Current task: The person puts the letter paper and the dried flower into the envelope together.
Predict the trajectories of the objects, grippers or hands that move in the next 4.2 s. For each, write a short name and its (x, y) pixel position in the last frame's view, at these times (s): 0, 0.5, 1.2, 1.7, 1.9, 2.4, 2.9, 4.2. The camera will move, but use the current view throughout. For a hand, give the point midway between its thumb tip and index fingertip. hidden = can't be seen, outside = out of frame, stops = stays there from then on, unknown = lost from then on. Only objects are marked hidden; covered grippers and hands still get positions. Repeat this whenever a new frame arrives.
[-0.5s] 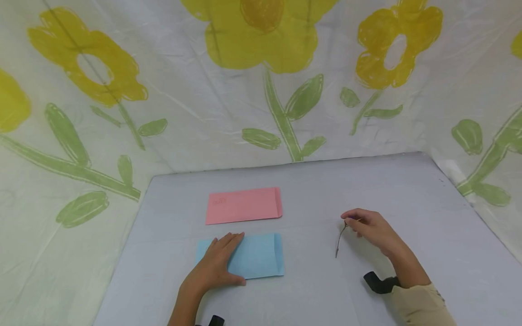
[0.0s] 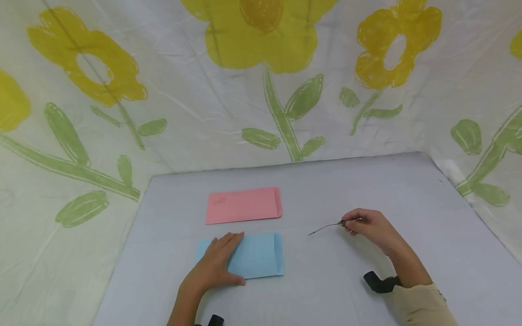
dried purple flower with thin stem: (338, 224) (323, 235) (307, 243) (298, 247) (295, 247) (285, 249) (277, 253) hidden
right hand: (342, 223) (327, 234) (312, 243) (303, 247) (299, 248) (288, 250) (278, 254) (271, 240)

